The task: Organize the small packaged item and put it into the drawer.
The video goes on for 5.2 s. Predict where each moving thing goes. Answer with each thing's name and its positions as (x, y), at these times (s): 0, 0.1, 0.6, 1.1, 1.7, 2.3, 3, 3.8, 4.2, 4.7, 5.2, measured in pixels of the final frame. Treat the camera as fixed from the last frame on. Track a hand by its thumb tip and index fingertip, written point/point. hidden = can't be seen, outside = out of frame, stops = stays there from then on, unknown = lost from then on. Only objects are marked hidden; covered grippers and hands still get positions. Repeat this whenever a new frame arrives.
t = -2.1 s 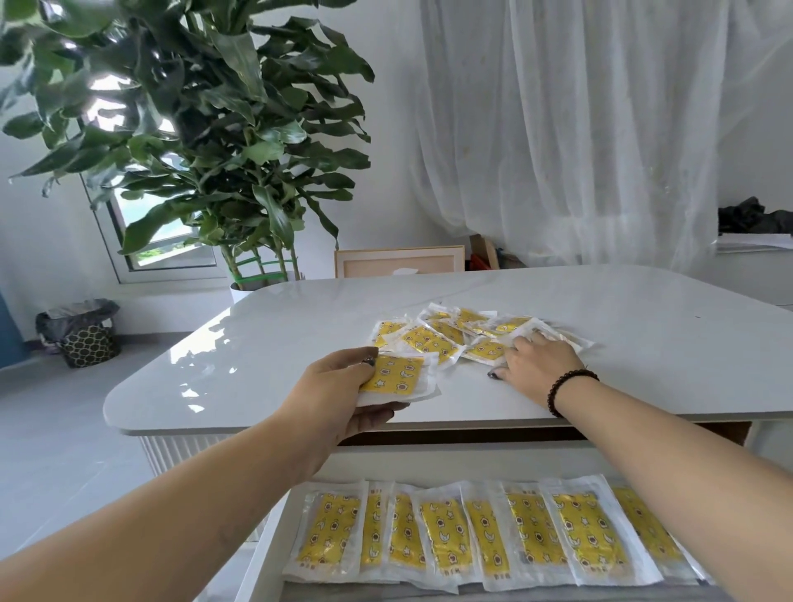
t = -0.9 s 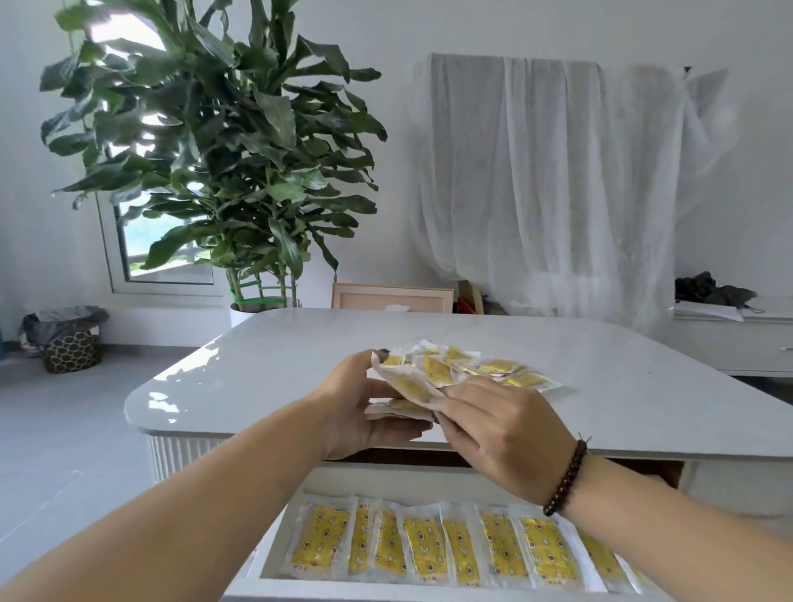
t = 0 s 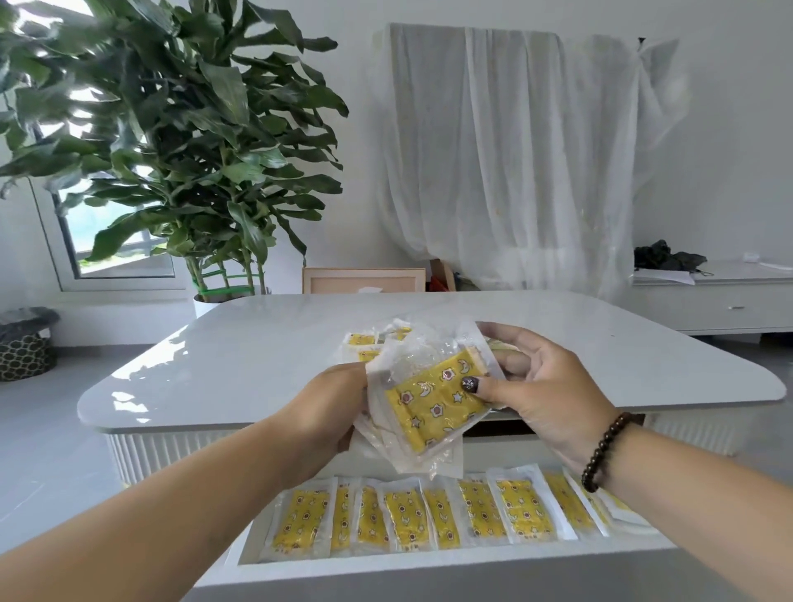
small stack of yellow packets: (399, 437) (400, 443) (395, 443) (384, 437) (315, 505) (326, 510) stops
small stack of yellow packets: (436, 396) (430, 401) (420, 394) (409, 384) (436, 504) (425, 524) (468, 479) (428, 511) (423, 512) (429, 511) (426, 505)
loose pile of yellow packets: (394, 336) (394, 336) (394, 336) (394, 336) (394, 336) (394, 336) (394, 336) (394, 336) (394, 336) (394, 336) (433, 349)
left hand: (388, 382)/(410, 399) (382, 361)/(419, 388) (405, 403)/(404, 404) (384, 390)/(369, 419) (306, 496)/(314, 448) (309, 501)/(303, 496) (336, 491)/(333, 465) (425, 552)/(425, 491) (425, 538)/(438, 492) (430, 478)/(436, 466) (402, 361)/(387, 337)
right hand: (469, 390)/(469, 331) (460, 391)/(458, 333) (422, 400)/(433, 381) (413, 366)/(414, 378) (423, 479)/(447, 476) (427, 483)/(433, 489) (462, 453)/(471, 458) (445, 491)/(454, 487) (448, 507)/(447, 500) (448, 469)/(450, 474) (463, 345)/(467, 336)

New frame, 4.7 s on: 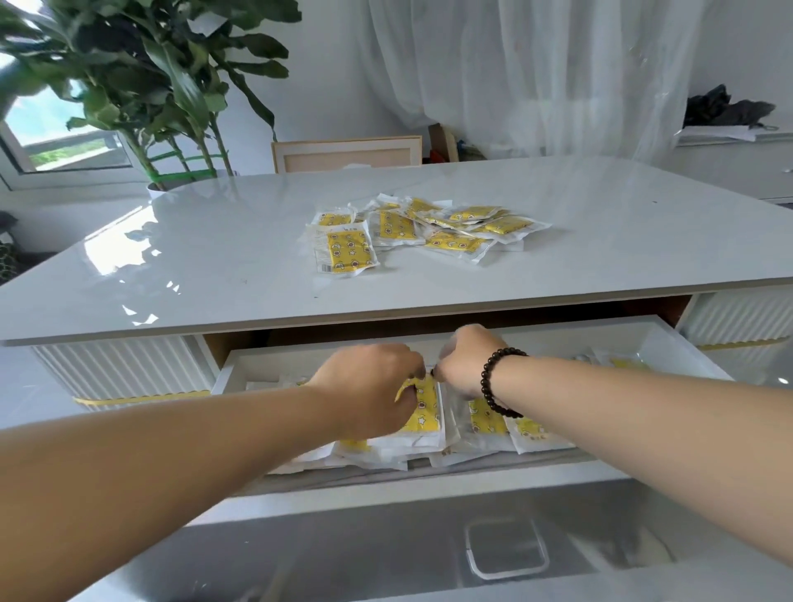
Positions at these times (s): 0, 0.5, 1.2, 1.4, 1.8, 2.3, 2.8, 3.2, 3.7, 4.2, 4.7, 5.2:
loose pile of yellow packets: (426, 228) (419, 226) (411, 237) (412, 248) (408, 259) (391, 245) (387, 239) stops
yellow packet in clear wrapper: (349, 249) (353, 242) (356, 267) (362, 290) (398, 311) (363, 444) (363, 444) (357, 462) (337, 309) (305, 265) (345, 272) (332, 299)
yellow packet in clear wrapper: hidden hidden hidden hidden hidden hidden (490, 269) (490, 269) (485, 265) (481, 261) (476, 258) (395, 249)
left hand: (416, 383)/(425, 368) (381, 242)/(362, 213) (410, 224)/(396, 207) (408, 236)/(390, 217) (382, 238)/(378, 238) (310, 261)/(289, 242) (299, 365)/(304, 371) (303, 353)/(303, 354) (321, 261)/(335, 364) (262, 275)/(269, 264) (339, 275)/(327, 271) (308, 248)/(341, 279)
right hand: (440, 369)/(443, 374) (463, 216)/(468, 205) (419, 225)/(422, 208) (419, 232)/(424, 218) (415, 251)/(431, 245) (453, 233)/(459, 240) (375, 431)/(396, 411) (349, 453)/(375, 409) (382, 306)/(393, 311) (440, 246)/(425, 235) (520, 245)/(496, 261) (468, 220)/(432, 228)

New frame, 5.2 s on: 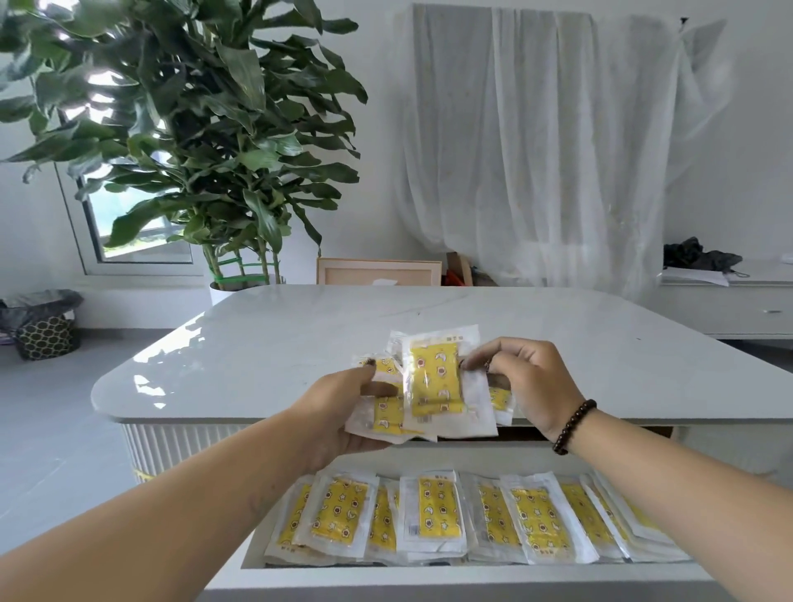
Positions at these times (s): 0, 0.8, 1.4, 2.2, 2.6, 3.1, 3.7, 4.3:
yellow packet in clear wrapper: (392, 411) (389, 416) (389, 422) (389, 429) (404, 430) (372, 427) (389, 425) hidden
yellow packet in clear wrapper: (437, 379) (453, 402) (428, 411) (396, 396) (408, 397) (376, 391) (397, 397) hidden
small stack of yellow packets: hidden hidden hidden (470, 362) (474, 367) (446, 349) (435, 334) (414, 373)
left hand: (377, 373)/(397, 396) (411, 384)/(404, 380) (424, 407)/(404, 373) (395, 394)/(399, 367) (408, 397)/(413, 368) (373, 395)/(380, 370) (367, 346)/(404, 395) (389, 355)/(400, 367)
right hand: (488, 363)/(464, 368) (472, 376)/(477, 345) (450, 397)/(454, 377) (463, 377)/(457, 369) (437, 378)/(450, 351) (468, 370)/(441, 341) (485, 334)/(463, 312) (453, 388)/(406, 373)

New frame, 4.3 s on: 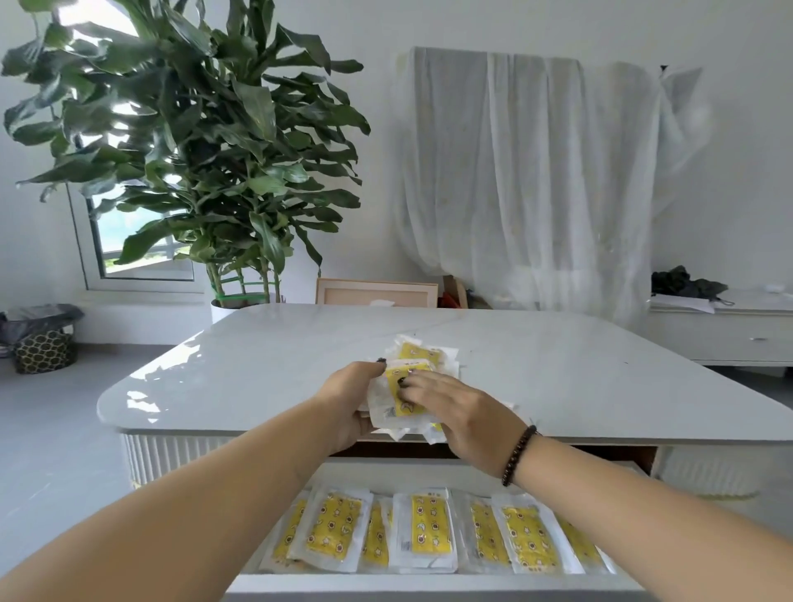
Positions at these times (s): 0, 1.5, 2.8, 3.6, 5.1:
yellow packet in clear wrapper: hidden hidden (396, 411) (401, 470) (502, 530)
small stack of yellow packets: (409, 389) (447, 399) (456, 393) (444, 420) (600, 512)
left hand: (386, 371)/(395, 383) (408, 351)/(385, 404) (416, 372)/(428, 380) (415, 397)/(437, 402) (498, 496)/(469, 477)
right hand: (444, 403)/(402, 389) (455, 401)/(475, 371) (443, 397)/(446, 394) (441, 422)/(422, 425) (602, 509)/(607, 523)

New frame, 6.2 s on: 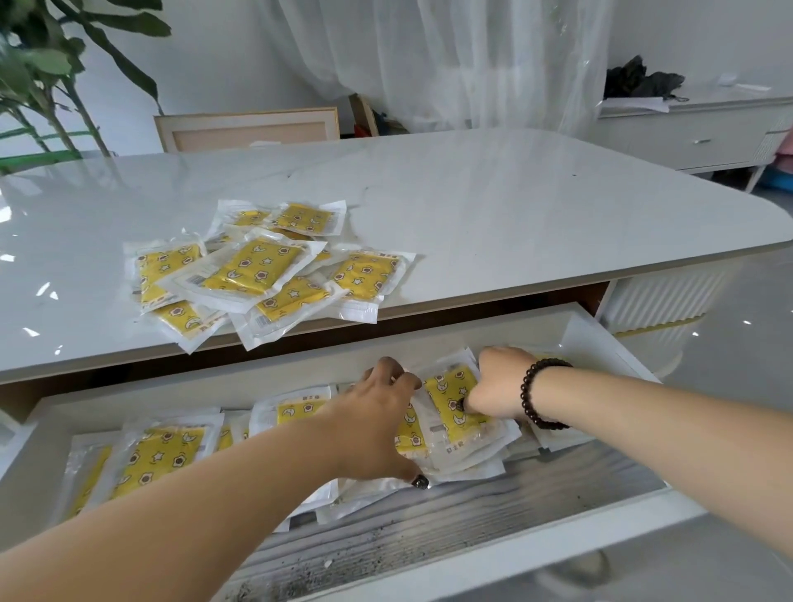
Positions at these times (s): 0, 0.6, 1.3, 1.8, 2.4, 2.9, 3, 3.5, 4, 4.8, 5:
yellow packet in clear wrapper: (406, 429) (411, 429) (388, 430) stops
small stack of yellow packets: (457, 403) (463, 408) (455, 421) stops
yellow packet in clear wrapper: (253, 267) (253, 267) (253, 267) (246, 266) (89, 324) (94, 318) (98, 315) (139, 311) (142, 347) (87, 358) (97, 372)
yellow packet in clear wrapper: (364, 274) (364, 274) (364, 274) (364, 274) (364, 274) (370, 276) (370, 276) (379, 262) (82, 272) (50, 322) (56, 346)
yellow packet in clear wrapper: hidden hidden hidden hidden (243, 245) (243, 245) (243, 245) (243, 245) (237, 245) (227, 246) (140, 273)
left hand: (429, 474)/(426, 373) (436, 448)/(417, 379) (168, 425)/(177, 372) (92, 319)/(144, 339) (10, 284)/(49, 315) outside outside (20, 315)/(30, 292) outside/(51, 256) outside/(12, 295) outside/(32, 326)
right hand: (464, 395)/(485, 392) (483, 367)/(485, 369) (251, 305)/(262, 266) (223, 286)/(239, 275) (54, 359)/(80, 351) (355, 304)/(348, 278) (381, 276)/(367, 287) (429, 229)/(411, 235) (78, 323)/(34, 321) (248, 224)/(269, 260) (137, 195)/(132, 233)

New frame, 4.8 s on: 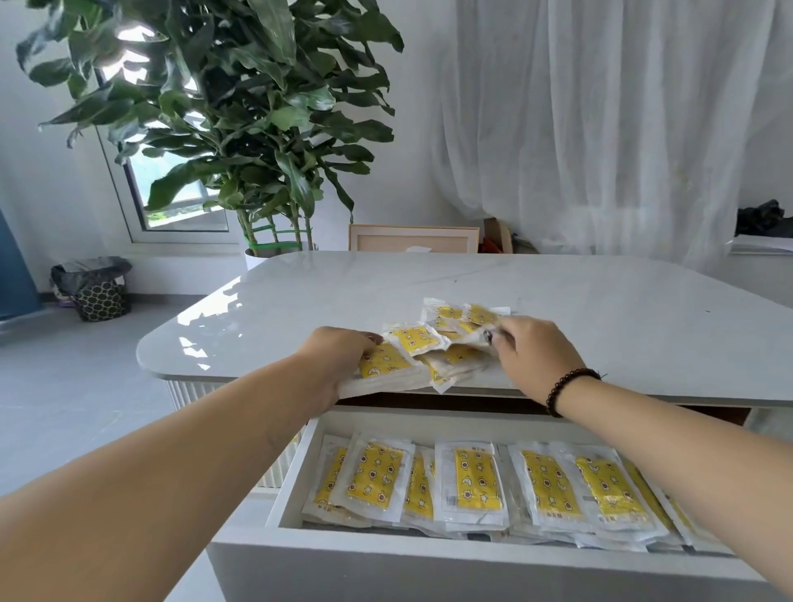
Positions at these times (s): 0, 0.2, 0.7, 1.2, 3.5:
yellow packet in clear wrapper: (382, 385) (389, 394) (374, 398) (387, 399) (351, 383)
yellow packet in clear wrapper: (473, 335) (448, 345) (383, 361) (393, 364) hidden
yellow packet in clear wrapper: (483, 315) (480, 319) (473, 327) (476, 311) (477, 324)
left hand: (369, 351)/(388, 345) (368, 328)/(400, 363) (365, 349)/(364, 359) (365, 349)/(373, 363) (352, 369)/(338, 348)
right hand: (495, 326)/(502, 348) (465, 309)/(460, 326) (445, 329)/(447, 324) (495, 304)/(502, 320) (437, 449)/(453, 440)

